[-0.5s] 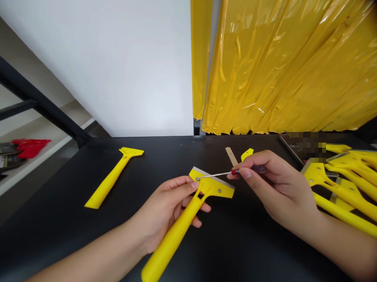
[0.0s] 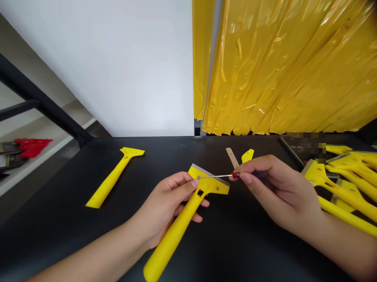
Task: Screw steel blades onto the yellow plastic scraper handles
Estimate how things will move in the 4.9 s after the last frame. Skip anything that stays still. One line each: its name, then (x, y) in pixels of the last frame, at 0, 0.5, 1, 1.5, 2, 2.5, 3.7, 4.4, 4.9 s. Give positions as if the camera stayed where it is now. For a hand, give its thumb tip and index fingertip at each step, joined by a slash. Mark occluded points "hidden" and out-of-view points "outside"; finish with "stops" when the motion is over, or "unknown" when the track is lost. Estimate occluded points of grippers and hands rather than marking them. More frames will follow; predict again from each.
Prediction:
yellow scraper with steel blade: (183, 219) (177, 217) (176, 216) (176, 216) (176, 217) (176, 218) (176, 217) (177, 216) (173, 214)
red-handled screwdriver: (234, 175) (231, 184) (228, 185) (228, 186) (225, 186) (226, 185) (224, 181) (224, 188) (219, 188)
left hand: (201, 181)/(202, 187) (200, 175)/(192, 181) (196, 176)/(192, 181) (197, 177)/(190, 183) (196, 176)/(189, 182) (194, 174)/(185, 183) (194, 175)/(187, 183) (193, 176)/(190, 184) (188, 169)/(183, 175)
right hand: (242, 177)/(240, 173) (238, 190)/(234, 188) (233, 190)/(235, 192) (233, 193)/(234, 193) (231, 193)/(230, 193) (231, 191)/(231, 190) (230, 190)/(230, 189) (230, 196)/(226, 193) (219, 187)/(222, 204)

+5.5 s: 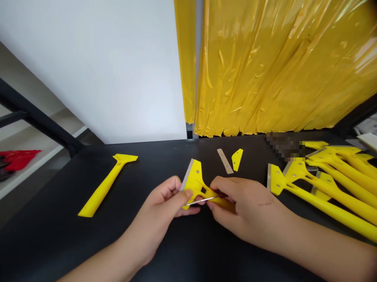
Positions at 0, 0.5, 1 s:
yellow scraper with steel blade: (221, 201) (272, 194) (280, 208)
red-handled screwdriver: (219, 196) (274, 188) (260, 162)
bladeless yellow scraper handle: (106, 184) (107, 182) (116, 182)
left hand: (194, 186)/(187, 199) (132, 171)/(122, 159) (136, 171)/(131, 169)
right hand: (214, 204)/(219, 205) (263, 191)/(269, 195) (264, 169)/(248, 155)

